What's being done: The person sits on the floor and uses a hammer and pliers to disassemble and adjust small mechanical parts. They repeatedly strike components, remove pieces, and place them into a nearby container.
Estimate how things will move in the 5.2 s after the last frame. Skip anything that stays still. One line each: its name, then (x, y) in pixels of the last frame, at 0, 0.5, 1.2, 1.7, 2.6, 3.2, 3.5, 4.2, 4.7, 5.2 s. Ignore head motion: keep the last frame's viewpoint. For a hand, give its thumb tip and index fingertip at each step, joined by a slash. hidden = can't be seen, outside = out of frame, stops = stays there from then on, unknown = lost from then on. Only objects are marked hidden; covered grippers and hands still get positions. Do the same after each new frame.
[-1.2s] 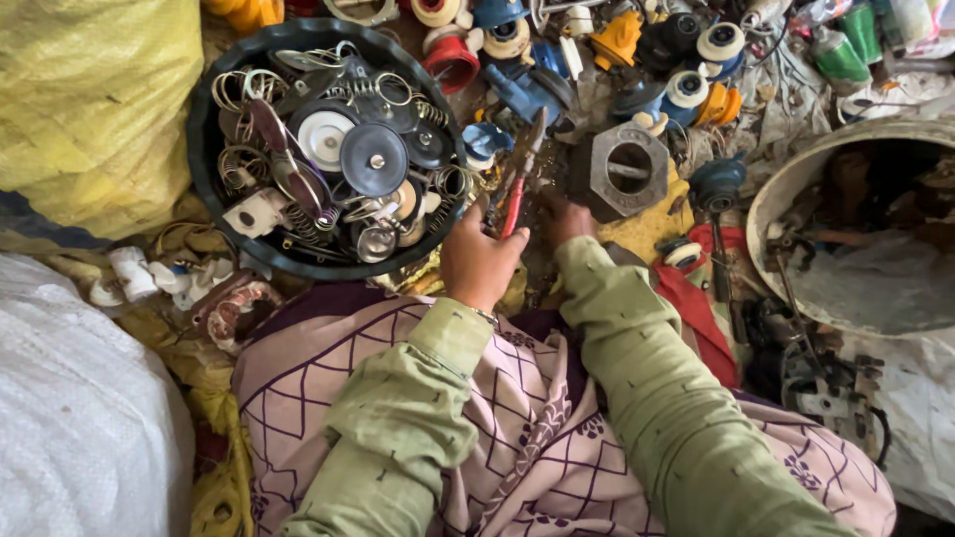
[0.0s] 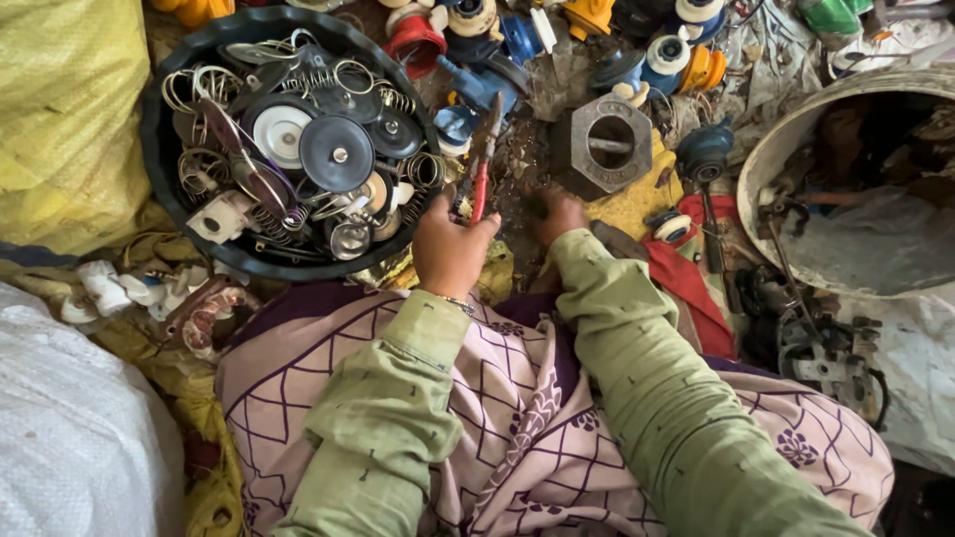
left hand: (496, 217)/(450, 186) (496, 220)/(448, 188) (497, 223)/(452, 188) (498, 225)/(455, 191) (499, 224)/(468, 194) (495, 224)/(452, 196) (496, 223)/(453, 194) (497, 225)/(455, 194) (496, 227)/(457, 198) (497, 227)/(463, 202)
right hand: (519, 210)/(526, 185) (524, 206)/(532, 188) (519, 214)/(517, 199) (515, 214)/(525, 204) (501, 204)/(514, 187) (560, 173)/(557, 180) (524, 192)/(534, 176) (524, 188)/(532, 171) (559, 174)/(552, 179) (500, 210)/(529, 203)

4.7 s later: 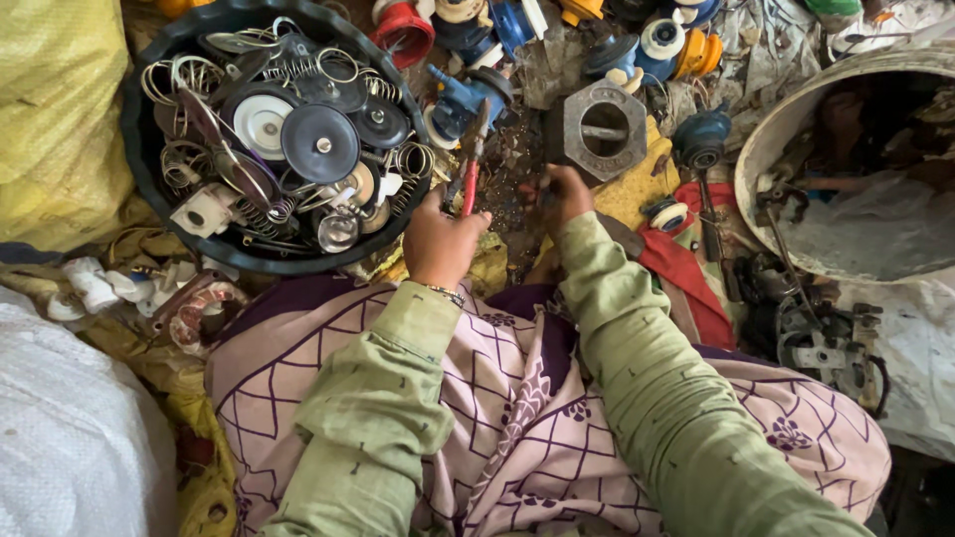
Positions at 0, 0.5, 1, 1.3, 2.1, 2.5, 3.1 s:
right hand: (552, 162)/(544, 167) (493, 200)/(522, 193) (531, 173)/(529, 168) (477, 205)/(480, 188) (495, 184)/(500, 171) (526, 169)/(528, 153) (533, 152)/(531, 150)

